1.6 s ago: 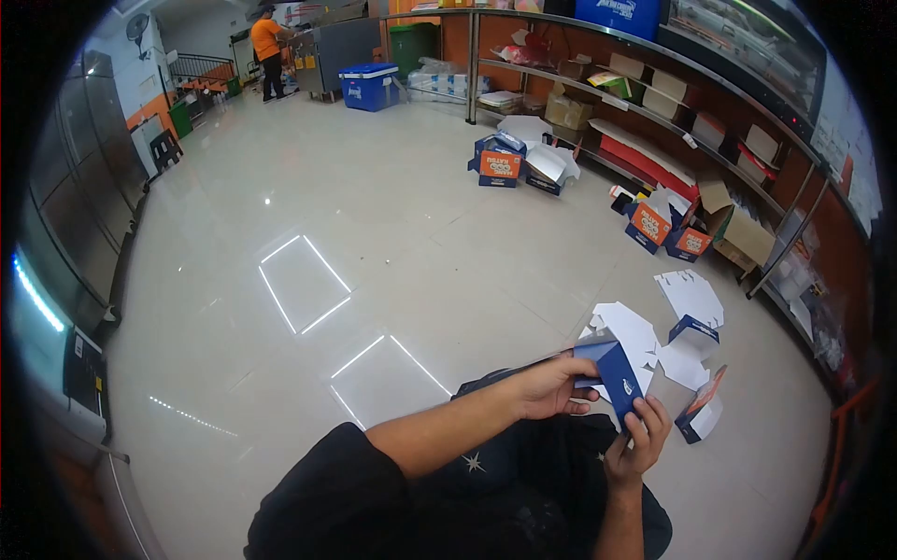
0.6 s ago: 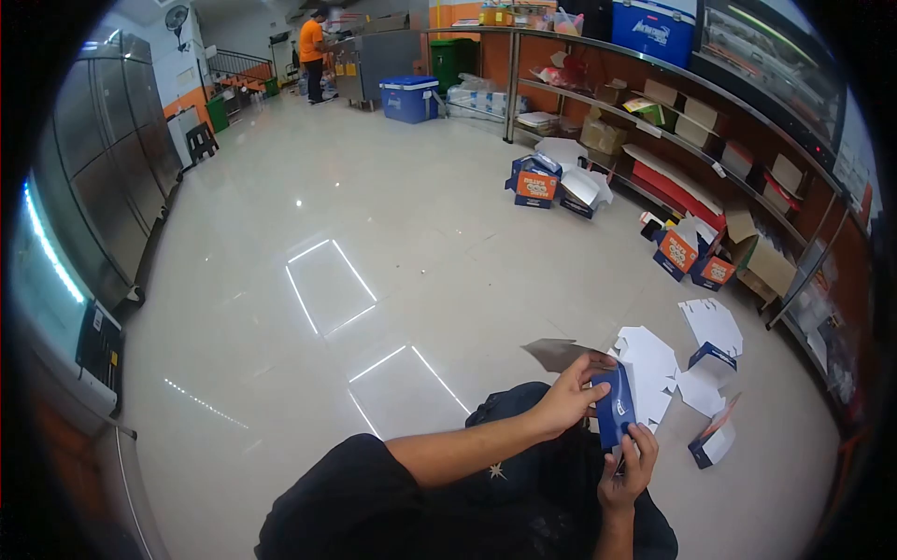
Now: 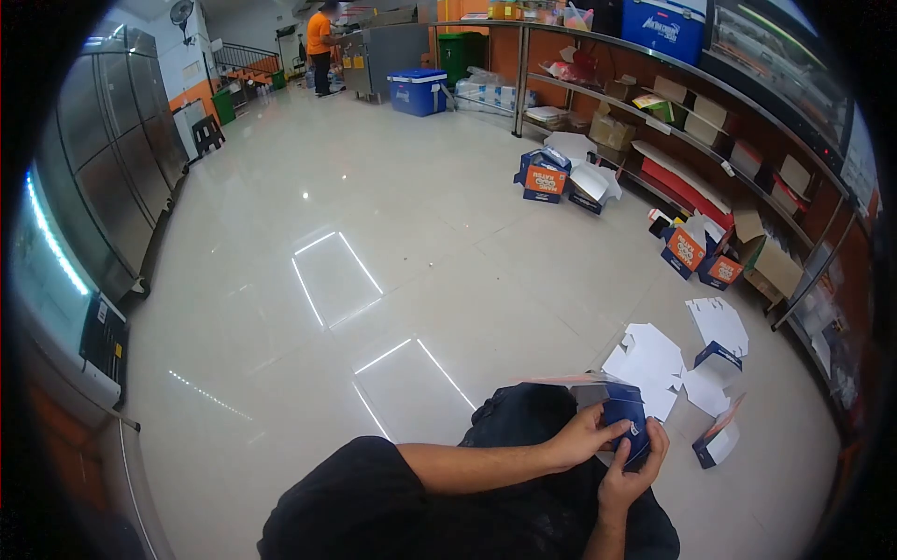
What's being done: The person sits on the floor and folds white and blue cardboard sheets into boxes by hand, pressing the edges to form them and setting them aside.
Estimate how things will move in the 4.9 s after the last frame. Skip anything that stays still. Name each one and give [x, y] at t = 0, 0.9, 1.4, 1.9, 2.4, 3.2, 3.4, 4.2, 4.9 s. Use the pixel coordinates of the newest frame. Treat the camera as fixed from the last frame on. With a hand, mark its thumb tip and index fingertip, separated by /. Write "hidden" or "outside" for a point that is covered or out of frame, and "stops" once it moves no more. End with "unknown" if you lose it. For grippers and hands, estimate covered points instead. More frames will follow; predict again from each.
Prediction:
blue and white cardboard box: [617, 416] [640, 397] [643, 395] [632, 386] [628, 380] [635, 394] [629, 413] [623, 417] [616, 423]
left hand: [627, 420]/[631, 408] [644, 404]/[649, 379] [648, 411]/[653, 393] [645, 402]/[650, 393] [645, 406]/[650, 395] [639, 405]/[646, 402] [625, 431]/[632, 427] [620, 424]/[628, 425] [616, 427]/[623, 420]
right hand: [628, 443]/[650, 423] [629, 463]/[645, 443] [640, 440]/[650, 421] [641, 432]/[649, 412] [643, 429]/[653, 407] [660, 434]/[677, 411] [667, 418]/[675, 389] [649, 421]/[663, 399] [632, 424]/[642, 396]

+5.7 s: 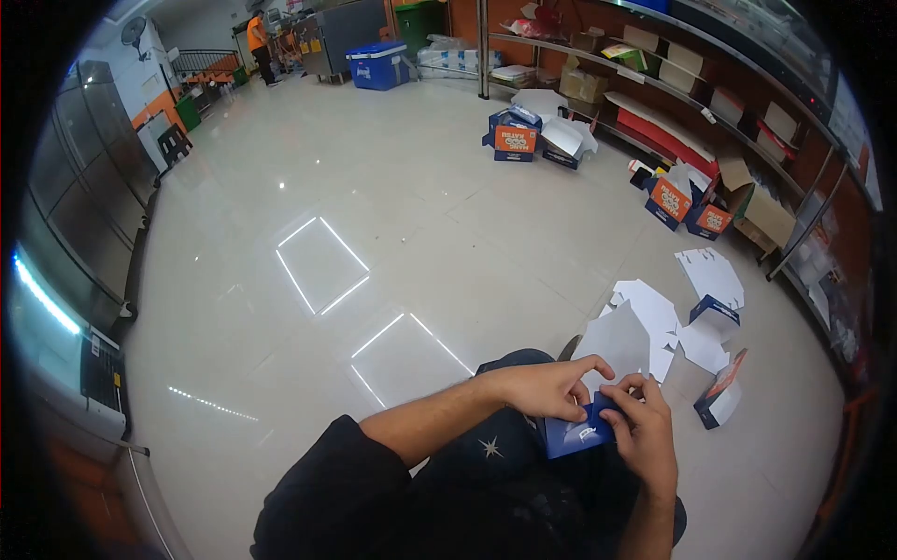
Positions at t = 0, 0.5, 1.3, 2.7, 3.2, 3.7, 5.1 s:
blue and white cardboard box: [596, 399] [597, 399] [756, 402] [722, 358] stops
blue and white cardboard box sheet: [648, 315] [648, 315] [648, 315] [661, 345] [663, 355] [653, 360] [710, 360]
blue and white cardboard box sheet: hidden hidden hidden [687, 342] [692, 354] [677, 368] [722, 378]
left hand: [583, 415]/[611, 377] [597, 406]/[622, 349] [610, 355]/[614, 359] [639, 365]/[636, 361] [647, 360]/[638, 372] [639, 333]/[635, 351] [653, 342]/[653, 315]
right hand: [607, 414]/[610, 389] [592, 448]/[613, 395] [746, 425]/[772, 415] [658, 402]/[668, 386] [661, 404]/[664, 399] [653, 405]/[653, 405] [721, 418]/[724, 416]

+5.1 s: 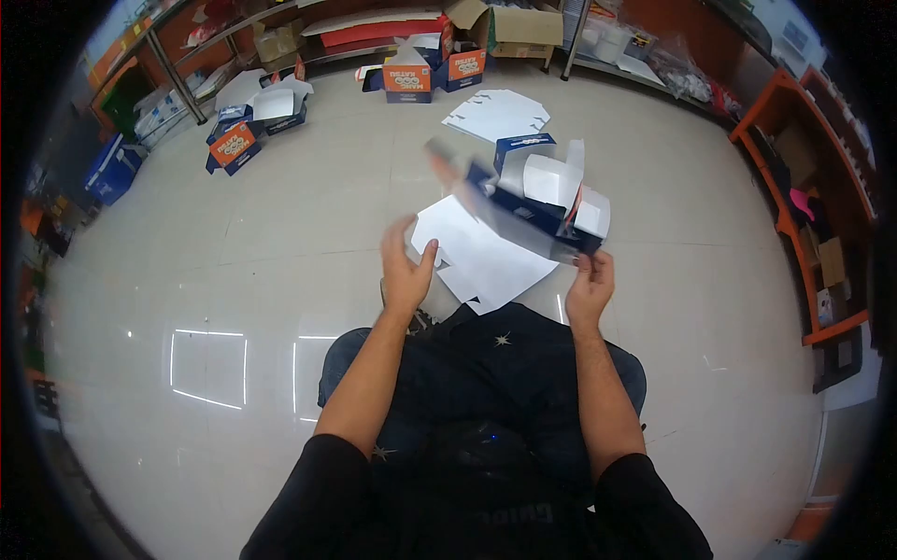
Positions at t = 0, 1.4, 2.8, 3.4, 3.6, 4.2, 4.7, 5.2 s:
blue and white cardboard box sheet: [516, 213] [501, 393] [452, 309] [451, 302] [448, 302] [441, 296] [449, 306] [436, 299]
left hand: [435, 243]/[414, 218] [520, 381]/[535, 312] [430, 282]/[425, 247] [454, 301]/[438, 258] [460, 306]/[441, 262] [435, 303]/[428, 263] [429, 296]/[445, 274] [521, 364]/[535, 336]
right hand: [583, 255]/[585, 251] [540, 358]/[535, 334] [511, 398]/[504, 337] [496, 369]/[485, 336] [495, 358]/[483, 323] [475, 353]/[467, 319] [482, 342]/[483, 295] [475, 365]/[494, 276]

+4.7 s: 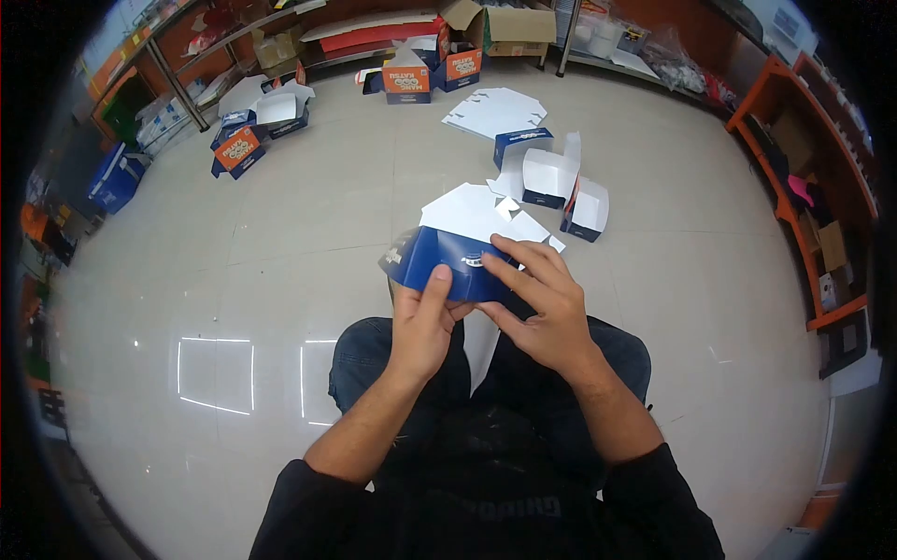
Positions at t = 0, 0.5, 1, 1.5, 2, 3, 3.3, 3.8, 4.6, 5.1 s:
blue and white cardboard box sheet: [454, 270] [444, 262] [449, 288] [461, 272] [451, 256] [451, 269] [444, 273] [441, 279] [516, 343] [516, 358]
left hand: [436, 267]/[450, 249] [525, 335]/[538, 306] [340, 246]/[434, 224] [449, 255]/[436, 221] [455, 271]/[453, 247] [464, 278]/[457, 253] [459, 280]/[450, 252] [461, 289]/[463, 263] [496, 365]/[506, 358] [507, 372]/[514, 364]
right hand: [487, 311]/[486, 263] [481, 327]/[494, 237] [525, 318]/[510, 314] [495, 335]/[484, 326] [494, 317]/[476, 285] [499, 326]/[489, 289] [493, 334]/[479, 300] [489, 322]/[495, 272] [538, 330]/[530, 296] [523, 353]/[518, 326]

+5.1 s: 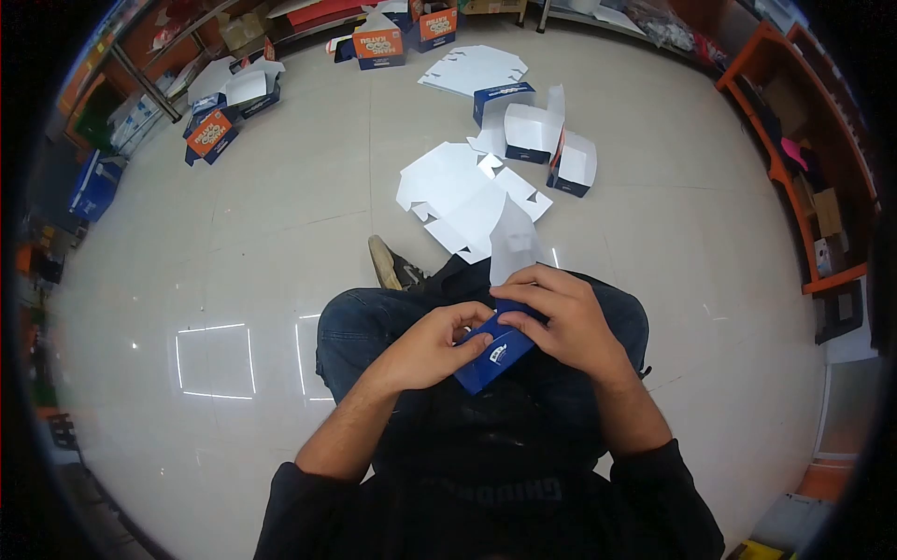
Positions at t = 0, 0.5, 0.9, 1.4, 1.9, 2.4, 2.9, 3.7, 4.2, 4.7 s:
blue and white cardboard box sheet: [502, 325] [496, 340] [491, 345] [353, 140] [332, 192] [317, 194] stops
blue and white cardboard box sheet: [467, 199] [467, 199] [467, 199] [467, 199] [461, 186] [443, 176] [471, 183] [419, 201] [453, 184] [462, 193]
left hand: [494, 340]/[502, 330] [491, 347]/[495, 314] [491, 336]/[482, 294] [372, 172]/[365, 165] [388, 215]/[373, 195] [404, 195]/[379, 185] [374, 192]/[366, 184] [420, 199]/[430, 181] [456, 224]/[450, 195] [458, 234]/[452, 203]
right hand: [510, 318]/[503, 289] [509, 331]/[501, 306] [506, 336]/[492, 315] [518, 235]/[525, 222] [506, 230]/[506, 226] [529, 210]/[532, 200] [588, 213]/[586, 203] [505, 275]/[490, 270] [516, 283]/[511, 253] [512, 280]/[501, 249]

